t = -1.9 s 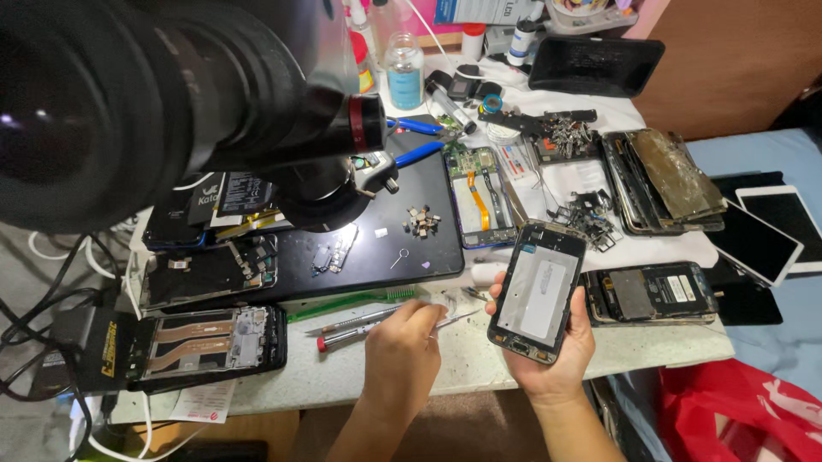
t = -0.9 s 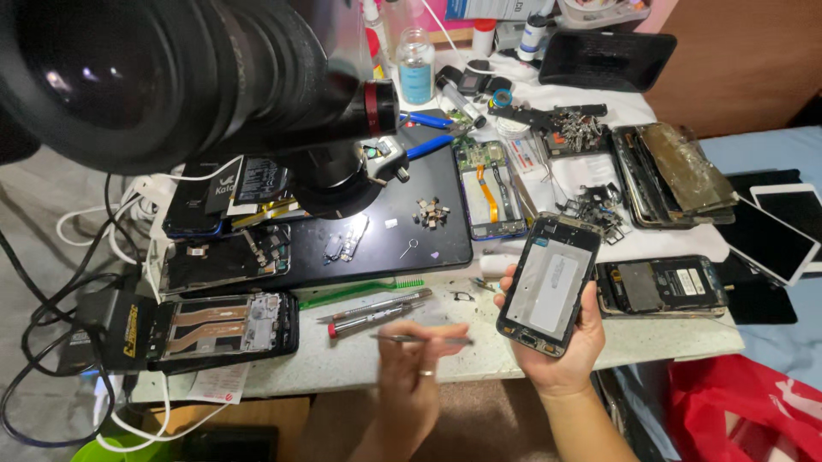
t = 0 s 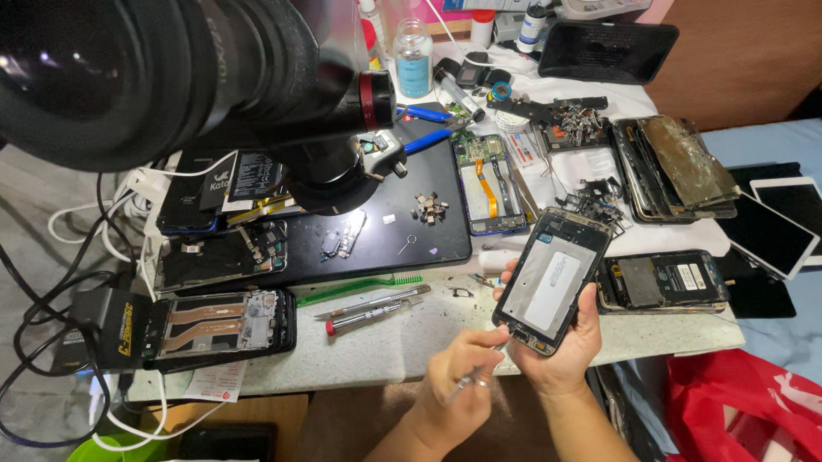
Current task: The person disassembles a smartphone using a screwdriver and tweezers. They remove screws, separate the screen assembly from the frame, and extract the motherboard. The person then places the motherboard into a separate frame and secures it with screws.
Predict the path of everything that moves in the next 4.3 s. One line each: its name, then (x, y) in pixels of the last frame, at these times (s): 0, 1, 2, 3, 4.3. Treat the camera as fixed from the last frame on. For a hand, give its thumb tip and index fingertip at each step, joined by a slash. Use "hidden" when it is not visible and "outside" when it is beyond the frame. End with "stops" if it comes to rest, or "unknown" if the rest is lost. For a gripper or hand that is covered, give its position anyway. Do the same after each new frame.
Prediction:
slim metal tweezers: (473, 373) (493, 392) (471, 392) (437, 367) (474, 331)
left hand: (497, 358)/(493, 354) (508, 364)/(503, 356) (500, 357)/(495, 351) (462, 325)/(470, 317) (499, 335)/(490, 318)

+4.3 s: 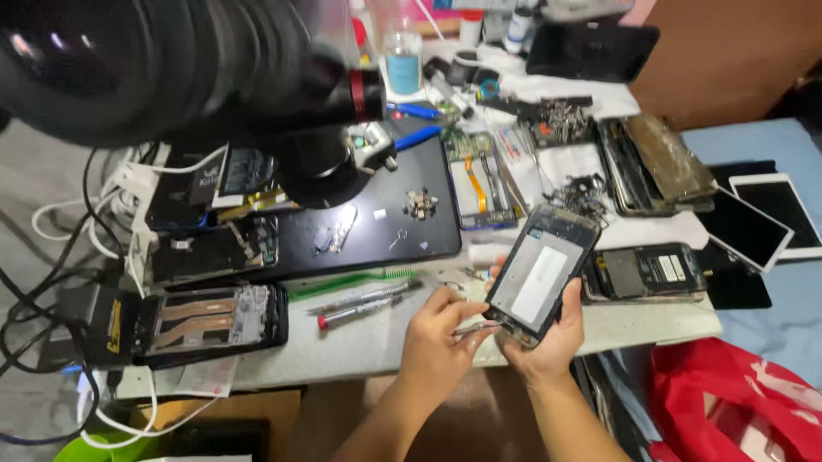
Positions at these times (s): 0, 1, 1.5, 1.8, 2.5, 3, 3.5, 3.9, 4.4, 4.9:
slim metal tweezers: (467, 330) (465, 296) (491, 307) (453, 264) (367, 273) (376, 336) (363, 352) stops
silver screwdriver with red cap: (361, 309) (361, 309) (361, 309) (361, 309) (361, 309) (361, 309) (342, 329) (346, 325) (427, 326) (456, 347)
left hand: (492, 334)/(484, 316) (470, 297)/(463, 295) (484, 313)/(483, 304) (445, 275)/(444, 271) (379, 289)/(375, 286) (379, 335)/(386, 320) (342, 324)/(343, 319) (350, 319)/(348, 317) (410, 317)/(407, 313) (425, 343)/(444, 324)

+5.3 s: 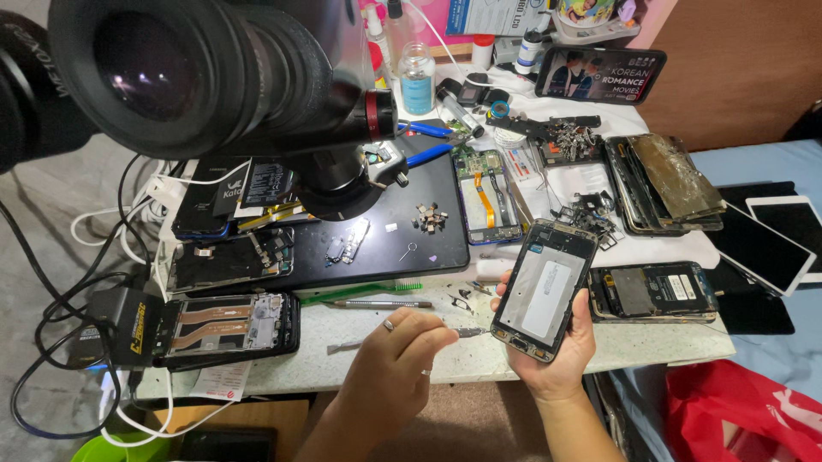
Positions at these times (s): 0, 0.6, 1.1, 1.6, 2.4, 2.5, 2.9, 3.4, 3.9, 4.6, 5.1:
silver screwdriver with red cap: (443, 334) (455, 341) (475, 337) (477, 336) (472, 333) (478, 332) (481, 333) (471, 336) (475, 337) (464, 338) (455, 338)
left hand: (427, 353)/(452, 334) (453, 360)/(466, 346) (454, 352)/(464, 342) (462, 346)/(461, 335) (467, 340)/(456, 325) (453, 341)/(459, 326) (457, 333)/(460, 322) (455, 339)/(457, 321) (455, 339)/(458, 322) (451, 337)/(454, 321) (449, 322)/(436, 312)

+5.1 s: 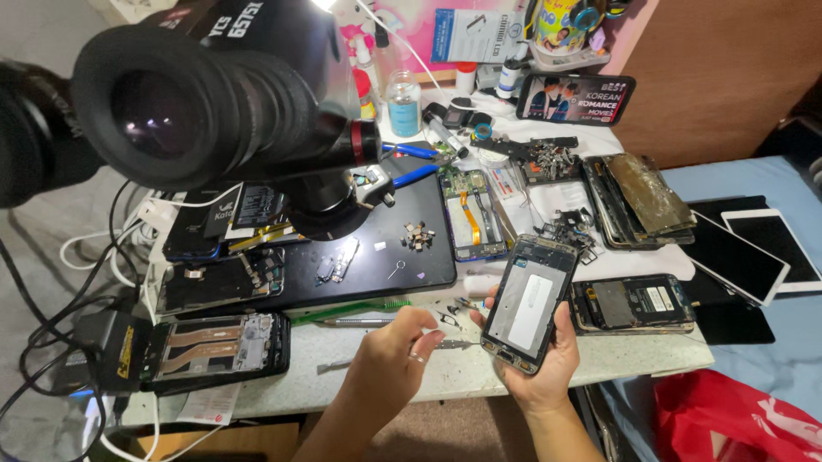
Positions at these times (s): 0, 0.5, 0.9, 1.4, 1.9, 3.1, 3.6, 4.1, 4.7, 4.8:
silver screwdriver with red cap: (437, 345) (449, 343) (442, 339) (468, 366) (476, 373) (493, 372) (498, 371) (496, 370) stops
left hand: (440, 334)/(427, 325) (446, 342)/(451, 340) (437, 341)/(445, 341) (460, 376)/(466, 364) (470, 383)/(479, 369) (483, 402)/(483, 388) (481, 399)/(486, 385) (486, 384)/(495, 368) (482, 378)/(496, 358) (488, 378)/(495, 360)

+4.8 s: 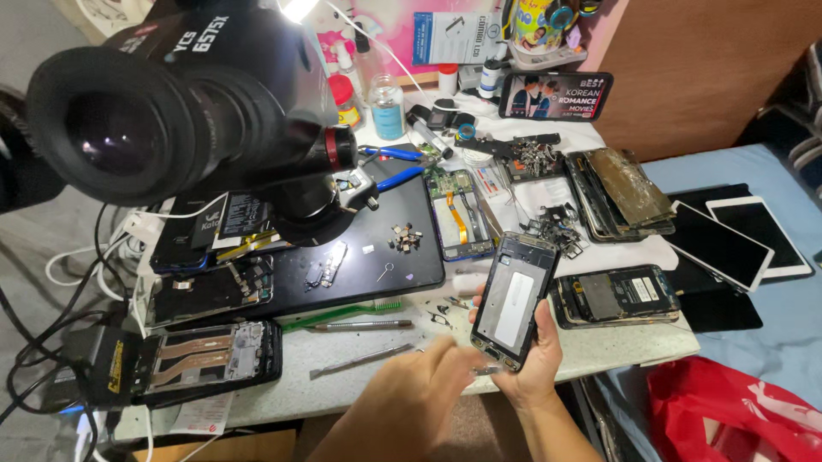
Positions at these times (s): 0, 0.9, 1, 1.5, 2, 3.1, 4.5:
smartphone screen frame plate: (515, 300) (516, 301) (516, 301) (516, 299) (518, 303) (519, 305) (485, 311)
silver screwdriver with red cap: (471, 372) (453, 363) (451, 361) (482, 377) (449, 368) (345, 344) (345, 345)
left hand: (470, 380)/(476, 362) (456, 356)/(441, 351) (443, 349)/(431, 348) (474, 377)/(484, 369) (436, 379)/(444, 368) (333, 356)/(344, 340) (492, 377)/(465, 301)
right hand: (550, 300)/(495, 284) (553, 302)/(500, 281) (553, 302)/(501, 281) (555, 299)/(502, 276) (558, 302)/(506, 275) (555, 304)/(508, 275) (501, 349)/(482, 299)

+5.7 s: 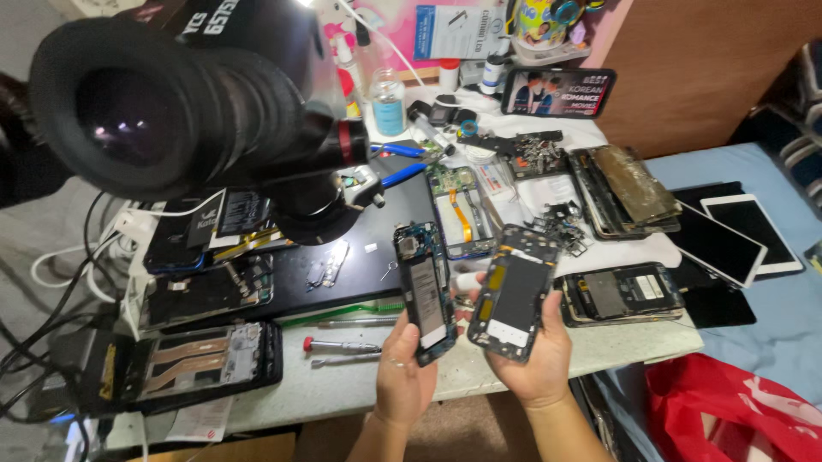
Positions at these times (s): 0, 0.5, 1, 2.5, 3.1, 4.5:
smartphone screen frame plate: (515, 293) (560, 295) (709, 294) (631, 174) (614, 174) (624, 180)
blue motherboard with battery: (425, 293) (431, 296) (435, 296) (439, 295) (436, 297) (484, 308)
left hand: (413, 327)/(440, 293) (404, 325)/(433, 293) (410, 323)/(440, 294) (413, 319)/(443, 298) (412, 321)/(442, 300) (448, 318)/(448, 307)
right hand: (562, 288)/(501, 263) (579, 283)/(574, 262) (737, 284)/(732, 270) (606, 179)/(650, 162) (588, 189)/(643, 149) (505, 305)/(494, 295)

